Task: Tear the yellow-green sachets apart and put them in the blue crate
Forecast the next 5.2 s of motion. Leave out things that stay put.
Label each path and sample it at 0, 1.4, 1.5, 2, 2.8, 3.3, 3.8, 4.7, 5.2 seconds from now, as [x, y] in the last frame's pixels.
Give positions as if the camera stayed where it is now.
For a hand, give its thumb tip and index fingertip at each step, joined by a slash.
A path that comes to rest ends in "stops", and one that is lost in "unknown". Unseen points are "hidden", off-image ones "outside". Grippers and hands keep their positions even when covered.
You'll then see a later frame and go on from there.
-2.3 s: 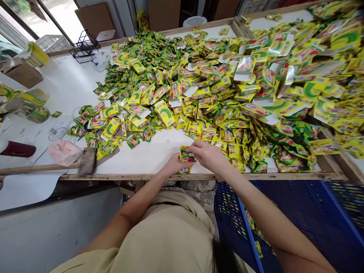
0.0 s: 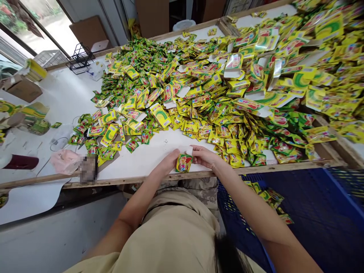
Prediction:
bunch of yellow-green sachets: hidden hidden hidden hidden hidden [162, 152] [170, 157] [174, 152] [171, 152]
left hand: [180, 149]/[188, 152] [180, 155]/[182, 153] [179, 155]/[181, 153] [178, 159]/[182, 155] [151, 150]/[146, 142] [153, 150]/[147, 147] [168, 160]/[165, 154] [176, 151]/[171, 148] [174, 151]/[169, 148]
right hand: [188, 153]/[189, 151] [185, 155]/[185, 155] [185, 154]/[184, 155] [188, 158]/[184, 156] [187, 159]/[180, 157] [169, 149]/[161, 147] [178, 153]/[172, 146] [177, 152]/[181, 151] [175, 155]/[180, 155]

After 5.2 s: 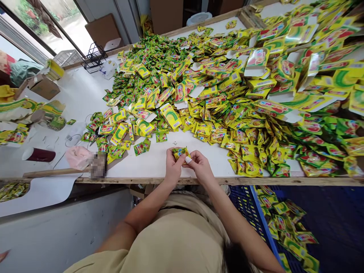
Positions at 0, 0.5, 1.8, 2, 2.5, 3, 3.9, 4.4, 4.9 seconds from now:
bunch of yellow-green sachets: [181, 155] [191, 160] [214, 149] [209, 148] [206, 147] [206, 148] [195, 150] [195, 153] [196, 155]
small yellow-green carton: [171, 117] [171, 117] [189, 156] [189, 154] [191, 156] [194, 159] [194, 164] stops
left hand: [184, 154]/[178, 151] [198, 173]/[189, 152] [186, 163]/[184, 150] [187, 162]/[185, 150] [192, 163]/[187, 151] [196, 166]/[190, 153] [199, 161]/[195, 155] [200, 164]/[196, 156] [200, 164]/[198, 157]
right hand: [185, 158]/[190, 159] [191, 163]/[189, 163] [211, 144]/[214, 146] [205, 145]/[209, 145] [202, 143]/[206, 146] [202, 141]/[206, 148] [204, 149]/[198, 147] [204, 154]/[195, 151] [203, 153]/[194, 153]

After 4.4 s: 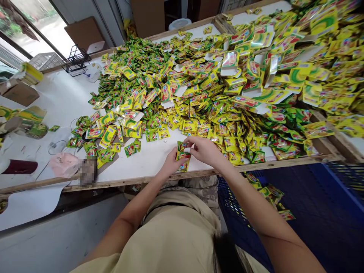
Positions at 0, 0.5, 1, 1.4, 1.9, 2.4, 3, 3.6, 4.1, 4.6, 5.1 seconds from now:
left hand: [189, 158]/[185, 152] [189, 159]/[187, 152] [191, 160]/[188, 154] [189, 161]/[186, 156] [188, 159]/[184, 154] [183, 148]/[185, 153] [177, 152]/[175, 151] [177, 154]/[177, 149] [177, 153]/[178, 153] [177, 157]/[179, 155] [161, 146]/[159, 138]
right hand: [192, 149]/[184, 147] [190, 148]/[183, 149] [190, 151]/[183, 154] [192, 147]/[187, 146] [190, 147]/[190, 142] [185, 152]/[187, 151] [181, 150]/[185, 150] [184, 153]/[180, 152] [183, 153]/[182, 154] [181, 157]/[180, 155] [215, 162]/[208, 158]

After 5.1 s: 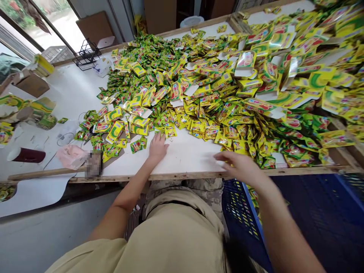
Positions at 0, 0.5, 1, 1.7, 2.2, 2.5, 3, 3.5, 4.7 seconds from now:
bunch of yellow-green sachets: hidden [166, 146] [172, 155] [180, 161] [175, 162] [176, 160] [178, 161] [177, 163] [183, 159]
left hand: [167, 144]/[166, 136] [166, 148]/[159, 141] [170, 154]/[164, 152] [179, 168]/[183, 162] [175, 163]/[170, 158] [178, 163]/[171, 153] [182, 165]/[178, 154] [183, 166]/[179, 161] [168, 146]/[157, 134]
right hand: [223, 164]/[216, 159] [178, 142]/[173, 136] [179, 153]/[179, 150] [181, 156]/[184, 156] [183, 161]/[185, 159] [184, 162]/[185, 156] [183, 157]/[185, 154] [184, 157]/[184, 157] [180, 156]/[181, 160]

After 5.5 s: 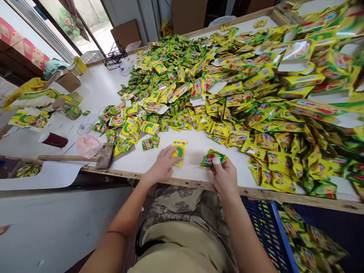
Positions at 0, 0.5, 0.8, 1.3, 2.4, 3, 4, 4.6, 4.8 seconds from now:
bunch of yellow-green sachets: [213, 159] [219, 159] [212, 157] [216, 157] [205, 154] [202, 156] [205, 153] [201, 156] [201, 156]
small yellow-green carton: [179, 152] [188, 154] [192, 159] [196, 163] [200, 170] [198, 170] [201, 169] [200, 171] [199, 172]
left hand: [174, 169]/[184, 159] [187, 161]/[186, 151] [192, 160]/[196, 157] [193, 161]/[195, 158] [197, 167]/[200, 162] [203, 166]/[200, 164] [206, 166]/[202, 164] unknown
right hand: [213, 156]/[212, 158] [219, 156]/[218, 157] [212, 154]/[211, 155] [214, 154]/[215, 154] [207, 155]/[203, 154] [206, 152]/[202, 154] [213, 145]/[204, 142] [208, 157]/[198, 160] [207, 155]/[199, 152]

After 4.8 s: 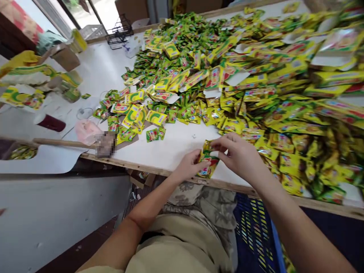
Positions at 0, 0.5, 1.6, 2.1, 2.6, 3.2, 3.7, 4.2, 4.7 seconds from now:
small yellow-green carton: [207, 167] [209, 165] [208, 162] [211, 163] [213, 165] [214, 163] [213, 165] [213, 166] hidden
left hand: [214, 163]/[209, 159] [215, 162]/[210, 157] [218, 164]/[209, 154] [213, 147]/[214, 147] [209, 156]/[206, 152] [211, 150]/[208, 149] [210, 158]/[207, 153] [211, 160]/[209, 153] [167, 129]/[163, 115]
right hand: [218, 150]/[209, 147] [224, 148]/[214, 148] [223, 148]/[214, 144] [216, 153]/[213, 148] [218, 158]/[210, 154] [218, 152]/[215, 150] [220, 158]/[212, 153] [221, 160]/[215, 153] [232, 165]/[224, 153]

